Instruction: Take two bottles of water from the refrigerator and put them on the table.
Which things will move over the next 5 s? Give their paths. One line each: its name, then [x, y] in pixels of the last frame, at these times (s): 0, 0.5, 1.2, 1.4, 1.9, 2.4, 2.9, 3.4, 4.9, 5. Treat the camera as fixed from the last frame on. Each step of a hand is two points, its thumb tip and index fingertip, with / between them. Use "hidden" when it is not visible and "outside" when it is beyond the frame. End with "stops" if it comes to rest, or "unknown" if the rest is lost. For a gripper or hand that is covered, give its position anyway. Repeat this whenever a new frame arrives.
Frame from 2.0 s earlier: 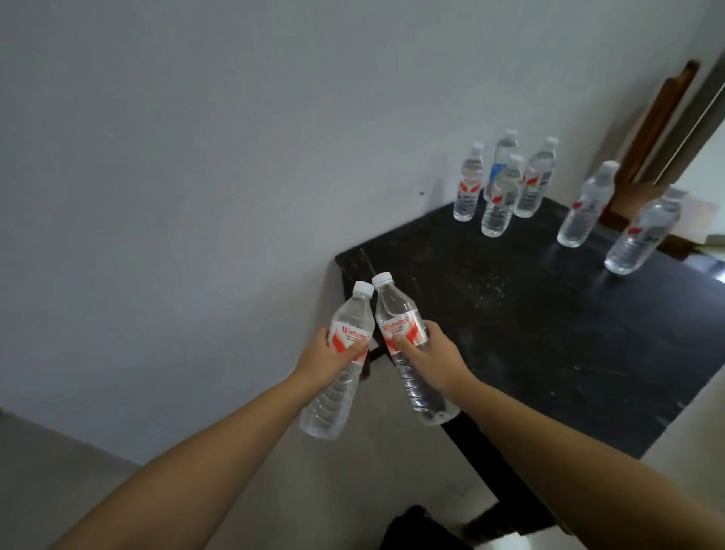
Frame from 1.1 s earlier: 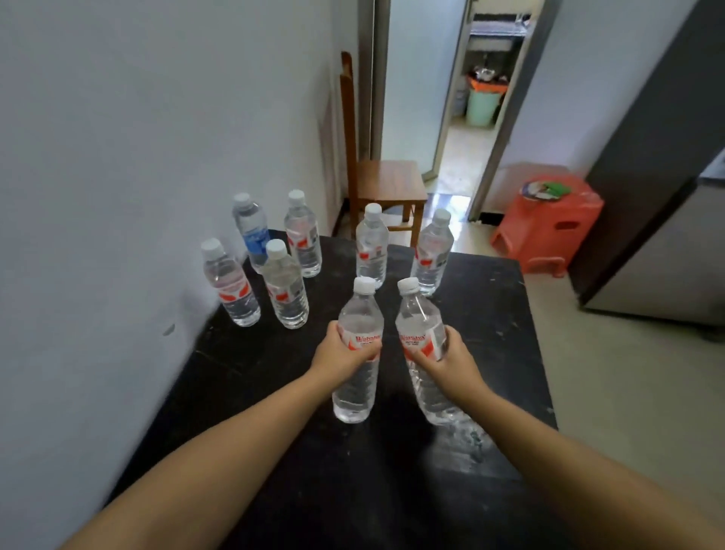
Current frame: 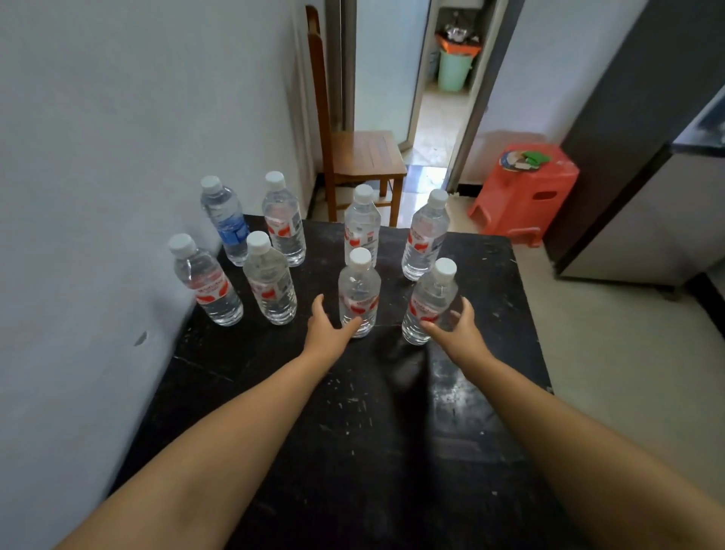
left hand: [360, 319]/[320, 292] [321, 425]/[298, 405] outside outside unknown
right hand: [421, 324]/[462, 297] [410, 406]/[411, 378] outside outside unknown

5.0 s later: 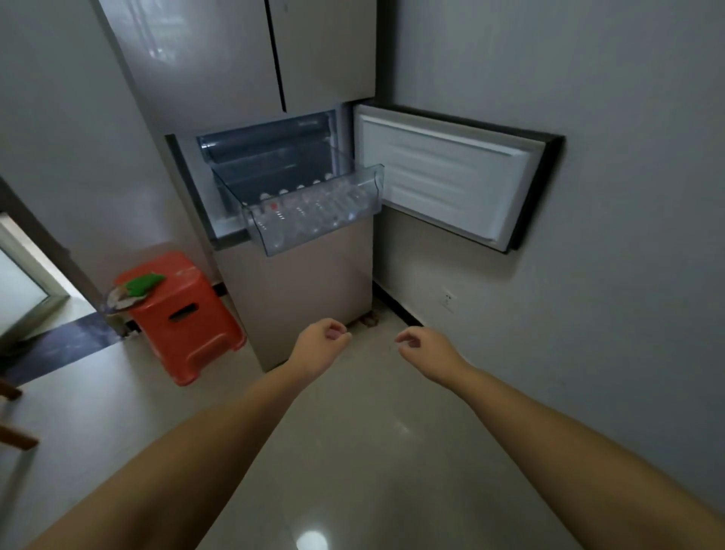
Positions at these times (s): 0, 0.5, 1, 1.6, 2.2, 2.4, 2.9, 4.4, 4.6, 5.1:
clear water bottle with red and white label: hidden [260, 224] [260, 224] [260, 224] [260, 224] [262, 224] [261, 194] [313, 154] [335, 152] [375, 177]
clear water bottle with red and white label: hidden [279, 210] [279, 210] [279, 210] [279, 210] [280, 211] [282, 188] [336, 146] [360, 144] [409, 191]
left hand: [348, 335]/[345, 335] [340, 240]/[335, 241] [316, 174]/[315, 176] [261, 189]/[257, 195] [259, 205]/[250, 207] [260, 202]/[255, 207] [268, 187]/[265, 184] [311, 139]/[319, 157] [339, 140]/[345, 155] [391, 169]/[396, 173]
right hand: [401, 347]/[397, 341] [372, 243]/[368, 242] [327, 180]/[320, 180] [276, 184]/[273, 186] [262, 201]/[262, 200] [262, 196]/[262, 192] [272, 185]/[268, 185] [328, 135]/[321, 153] [354, 138]/[353, 144] [401, 174]/[409, 176]

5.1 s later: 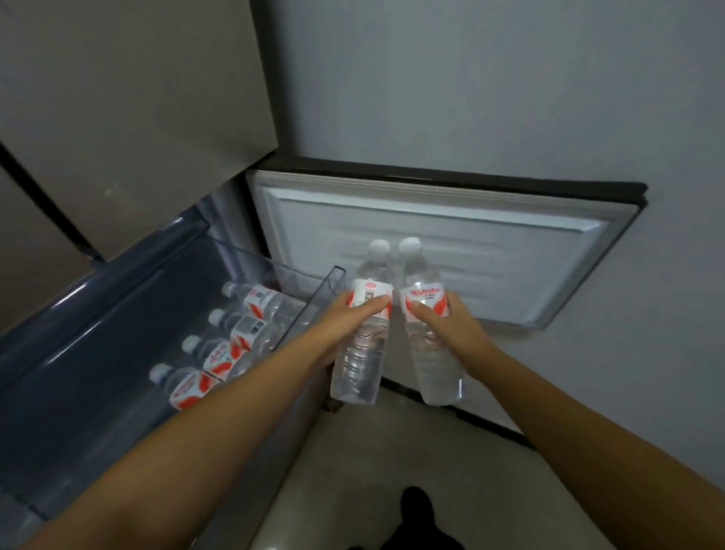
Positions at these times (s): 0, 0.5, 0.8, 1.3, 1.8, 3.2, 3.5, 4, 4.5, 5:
clear water bottle with red and white label: [365, 324] [475, 410] [618, 499] outside hidden hidden hidden hidden hidden hidden
clear water bottle with red and white label: [428, 323] [566, 449] outside outside hidden hidden hidden hidden hidden hidden
left hand: [389, 300]/[389, 294] [522, 399]/[497, 382] [682, 505]/[638, 463] outside unknown
right hand: [409, 302]/[416, 295] [548, 414]/[563, 408] [722, 547]/outside outside unknown

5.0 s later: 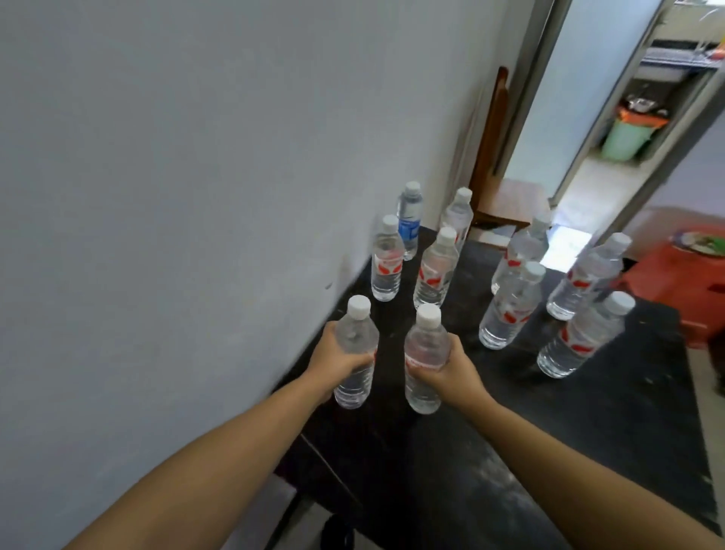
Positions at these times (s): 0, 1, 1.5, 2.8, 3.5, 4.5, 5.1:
clear water bottle with red and white label: [356, 353] [355, 302] [359, 305] [359, 305] hidden hidden hidden
clear water bottle with red and white label: [426, 359] [411, 325] [411, 326] [411, 326] hidden hidden hidden
left hand: [377, 359]/[363, 334] [369, 313]/[360, 294] [380, 351]/[351, 326] outside unknown
right hand: [406, 368]/[428, 341] [394, 338]/[423, 314] [445, 358]/[481, 322] outside/[101, 524] unknown

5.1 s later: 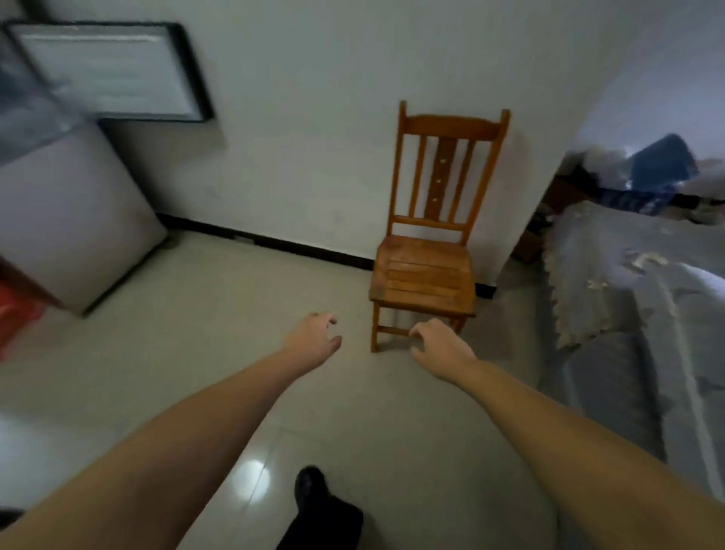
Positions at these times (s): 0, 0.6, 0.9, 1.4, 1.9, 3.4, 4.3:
clear water bottle with red and white label: hidden hidden hidden outside outside [20, 156] outside
clear water bottle with red and white label: hidden hidden hidden [15, 117] [15, 117] [51, 158] [29, 144]
left hand: [339, 337]/[333, 321] [209, 249]/[204, 240] [152, 236]/[146, 233] [96, 171]/[82, 176] [50, 148]/[39, 156] outside outside
right hand: [410, 346]/[410, 336] [267, 245]/[270, 246] [203, 226]/[209, 225] [131, 159]/[141, 157] [74, 138]/[85, 141] outside [3, 118]/outside

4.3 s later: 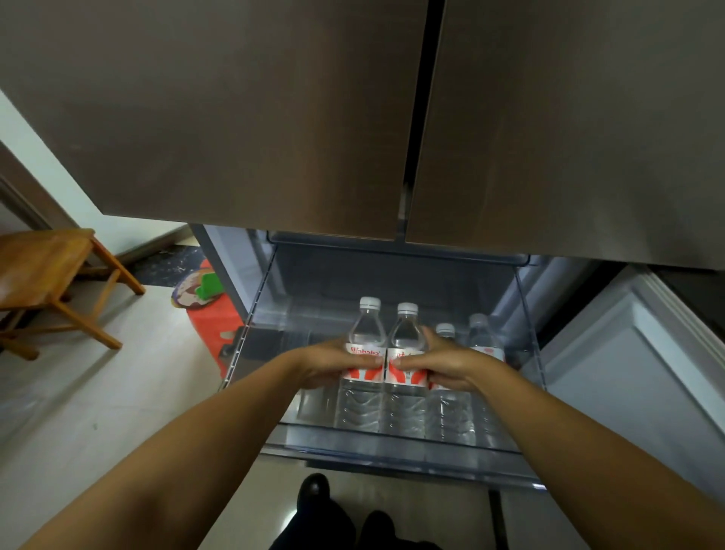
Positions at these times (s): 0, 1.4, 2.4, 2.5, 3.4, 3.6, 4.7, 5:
clear water bottle with red and white label: [364, 366] [460, 368] outside outside hidden hidden hidden hidden
clear water bottle with red and white label: [406, 370] [540, 409] hidden hidden hidden hidden hidden hidden
left hand: [379, 365]/[387, 362] [494, 331]/[503, 366] unknown
right hand: [392, 369]/[397, 334] [547, 349]/[518, 351] unknown

